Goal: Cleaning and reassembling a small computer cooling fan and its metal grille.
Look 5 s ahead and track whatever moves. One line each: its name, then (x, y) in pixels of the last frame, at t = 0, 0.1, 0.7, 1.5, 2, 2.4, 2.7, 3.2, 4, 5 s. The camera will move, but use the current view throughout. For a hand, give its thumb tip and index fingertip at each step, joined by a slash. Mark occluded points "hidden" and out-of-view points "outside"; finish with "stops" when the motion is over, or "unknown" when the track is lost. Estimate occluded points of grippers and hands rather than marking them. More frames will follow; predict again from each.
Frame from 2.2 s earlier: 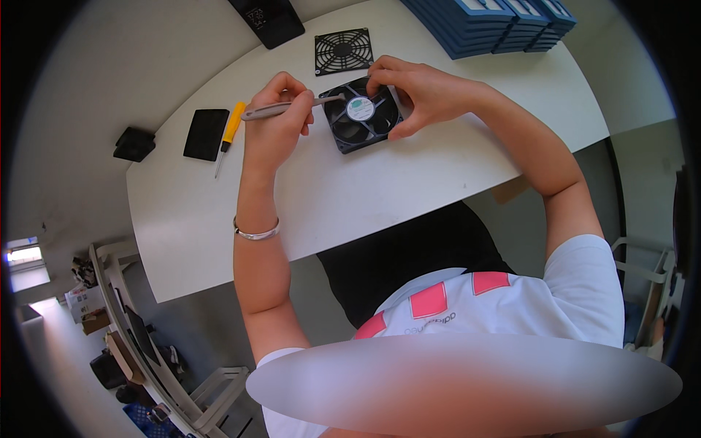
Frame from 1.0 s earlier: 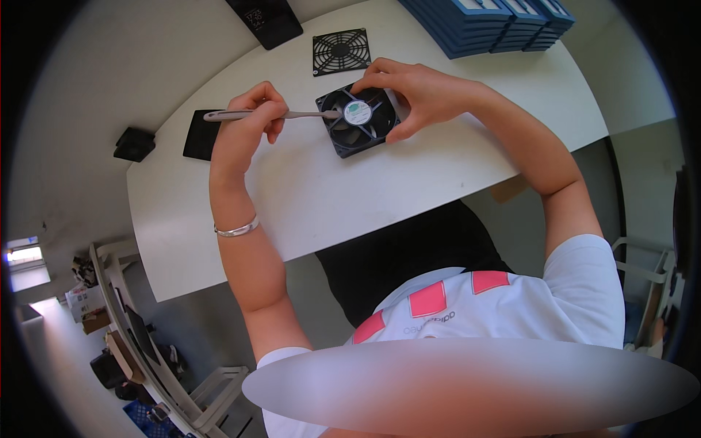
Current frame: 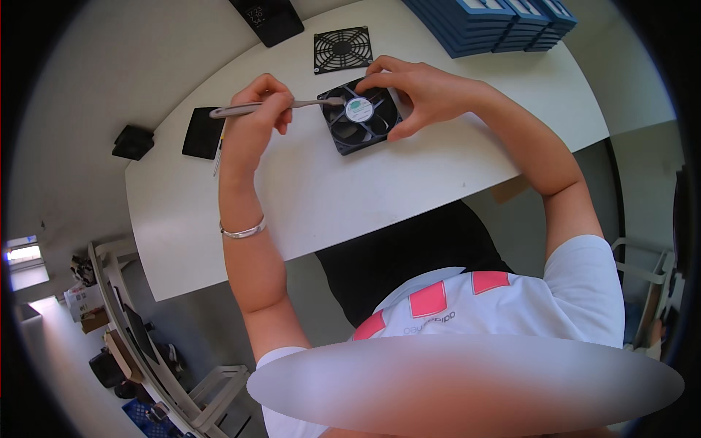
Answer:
black computer cooling fan: (359, 114) (359, 114) (359, 121) (359, 111) (364, 123) (363, 123) (364, 126) (367, 133) stops
gray toothbrush: (277, 105) (290, 105) (282, 110) (279, 114) (278, 104) (295, 95) (284, 88) (303, 96) (333, 97) (314, 92)
left hand: (286, 91)/(286, 102) (307, 92)/(307, 102) (294, 99)/(294, 110) (293, 102)/(292, 112) (290, 90)/(289, 101) (304, 85)/(293, 93) (266, 67)/(274, 83) (296, 78)/(293, 91) (295, 72)/(319, 86) (287, 77)/(289, 82)
right hand: (398, 134)/(366, 88) (398, 133)/(365, 88) (400, 137)/(368, 96) (395, 133)/(375, 91) (403, 143)/(359, 82) (401, 139)/(354, 82) (403, 140)/(354, 86) (409, 148)/(362, 87) (419, 139)/(358, 87) (418, 143)/(355, 90)

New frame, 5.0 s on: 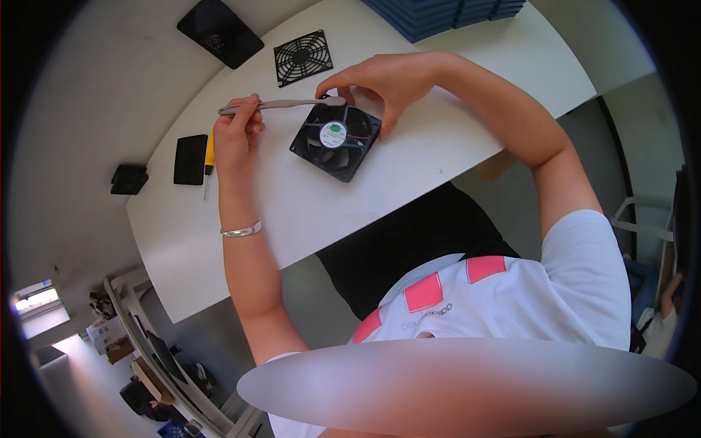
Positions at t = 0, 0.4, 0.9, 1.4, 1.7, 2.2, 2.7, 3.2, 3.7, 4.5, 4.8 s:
black computer cooling fan: (334, 139) (335, 140) (335, 137) (336, 135) (337, 131) (339, 133) (338, 131) (332, 123) (333, 125) stops
gray toothbrush: (282, 104) (277, 105) (266, 112) (246, 119) (248, 118) (253, 123) (275, 123) (282, 121) (270, 127) (293, 114) (291, 117)
left hand: (252, 95)/(256, 100) (249, 97)/(250, 101) (237, 104)/(239, 109) (217, 109)/(219, 114) (219, 103)/(223, 110) (223, 104)/(226, 113) (248, 101)/(254, 110) (251, 97)/(258, 108) (242, 100)/(250, 109) (251, 92)/(261, 100) (259, 94)/(268, 103)
right hand: (391, 135)/(319, 95) (392, 137)/(323, 93) (391, 142)/(337, 92) (388, 143)/(342, 90) (387, 139)/(342, 86) (391, 138)/(343, 88) (387, 136)/(340, 84) (380, 132)/(339, 78) (382, 133)/(340, 80) (384, 131)/(331, 84) (383, 131)/(329, 84)

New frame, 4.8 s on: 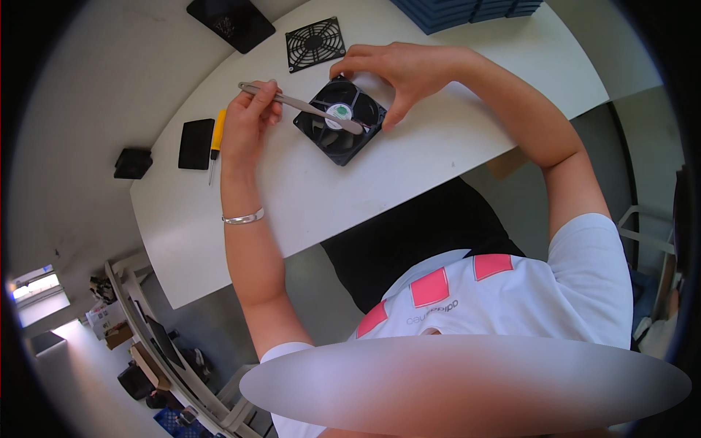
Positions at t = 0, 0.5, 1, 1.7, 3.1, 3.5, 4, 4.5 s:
black computer cooling fan: (340, 119) (346, 126) (364, 128) (255, 85) (241, 81) stops
gray toothbrush: (300, 105) (271, 87) (245, 82) (198, 83) (295, 92) (284, 87) (292, 88) (276, 90)
black square fan grille: (314, 43) (314, 43) (314, 43) (314, 43) (329, 126) stops
left hand: (269, 82)/(277, 91) (237, 79)/(244, 84) (205, 88)/(214, 90) (170, 98)/(180, 98) (276, 74)/(276, 84) (260, 73)/(261, 80) (267, 75)/(268, 85) (253, 80)/(254, 89)
right hand: (391, 123)/(339, 75) (399, 121)/(335, 80) (420, 124)/(355, 84) (285, 106)/(284, 45) (384, 119)/(316, 81) stops

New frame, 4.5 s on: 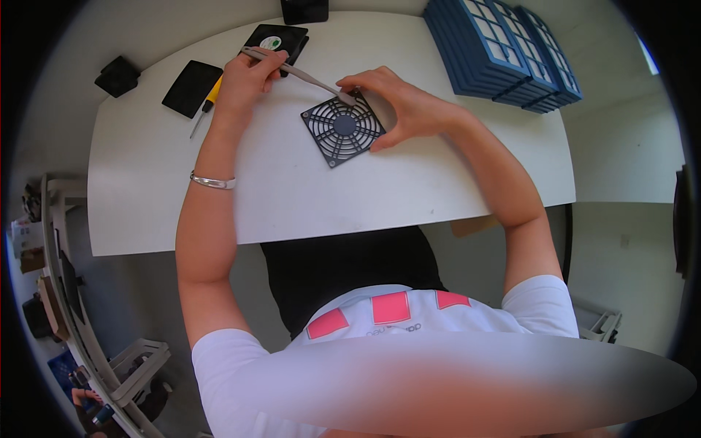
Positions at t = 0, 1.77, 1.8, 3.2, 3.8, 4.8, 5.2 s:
gray toothbrush: (299, 73) (262, 49) (260, 49) (275, 61) (277, 61) (281, 61) (284, 61)
black square fan grille: (344, 126) (357, 101) (359, 98) (386, 64) (392, 52) (385, 50) (392, 34)
small silver screw: (332, 163) (327, 121) (329, 117) (346, 132) stops
small silver screw: hidden hidden hidden hidden hidden (366, 87) (386, 124)
left hand: (285, 52)/(279, 61) (240, 35)/(238, 44) (238, 35)/(236, 44) (258, 44)/(259, 53) (261, 42)/(260, 53) (263, 41)/(264, 51) (266, 43)/(267, 52)
right hand: (379, 144)/(344, 84) (378, 126)/(364, 69) (379, 123)/(366, 67) (401, 56)/(400, 37) (396, 57)/(394, 45) (402, 58)/(407, 49) (418, 47)/(416, 37)

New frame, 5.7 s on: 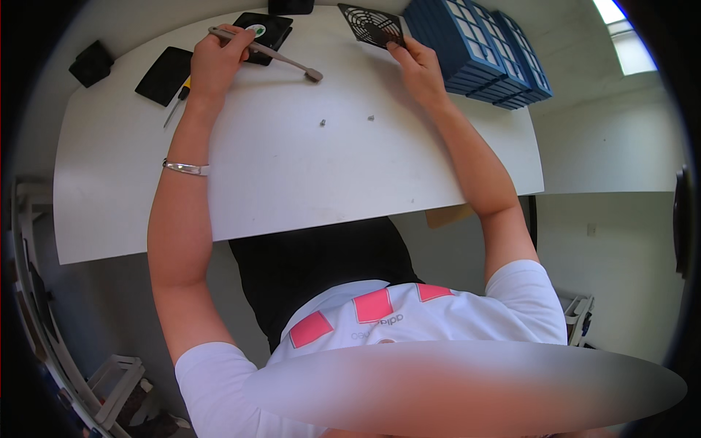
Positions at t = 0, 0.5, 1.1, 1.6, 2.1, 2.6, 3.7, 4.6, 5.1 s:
gray toothbrush: (265, 50) (269, 52) (267, 51) (267, 52) (278, 44) (278, 44) (293, 42) (295, 44) (261, 42)
black square fan grille: (373, 26) (364, 35) (354, 68) (352, 67) (346, 72) (340, 73) (335, 73) stops
left hand: (252, 30)/(250, 40) (254, 31)/(252, 41) (251, 31)/(250, 42) (252, 32)/(250, 43) (258, 28)/(259, 33) (256, 34)/(256, 36) (269, 33)/(272, 35) (270, 35)/(274, 38) (238, 34)/(241, 36)
right hand: (389, 45)/(383, 40) (378, 53)/(374, 58) (383, 59)/(368, 35) (381, 51)/(371, 40) (372, 59)/(363, 48) (367, 64)/(359, 51) (362, 66)/(351, 47) stops

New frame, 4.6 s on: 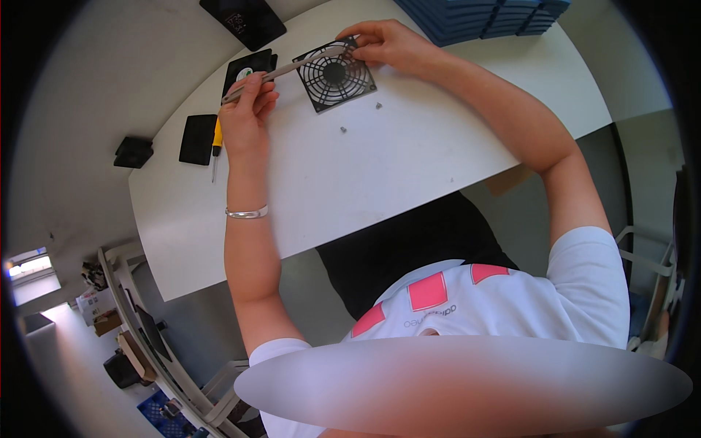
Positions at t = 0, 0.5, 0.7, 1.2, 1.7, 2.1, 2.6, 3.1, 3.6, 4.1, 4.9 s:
gray toothbrush: (283, 70) (256, 80) (279, 73) (275, 76) (277, 79) (296, 79) (294, 76) (280, 76) (272, 81) (275, 84) (281, 87)
black square fan grille: (335, 73) (335, 70) (336, 71) (333, 71) (338, 71) (337, 69) (335, 62) stops
left hand: (255, 76)/(263, 74) (232, 85)/(237, 85) (249, 81)/(254, 79) (245, 80)/(252, 79) (250, 83)/(256, 84) (272, 80)/(277, 81) (273, 78)/(278, 79) (255, 79)/(259, 77) (243, 85)/(247, 84) (246, 83)/(252, 83) (254, 84)/(249, 84)
right hand: (354, 56)/(338, 43) (354, 53)/(340, 41) (356, 55)/(342, 42) (354, 53)/(339, 41) (356, 53)/(343, 40) stops

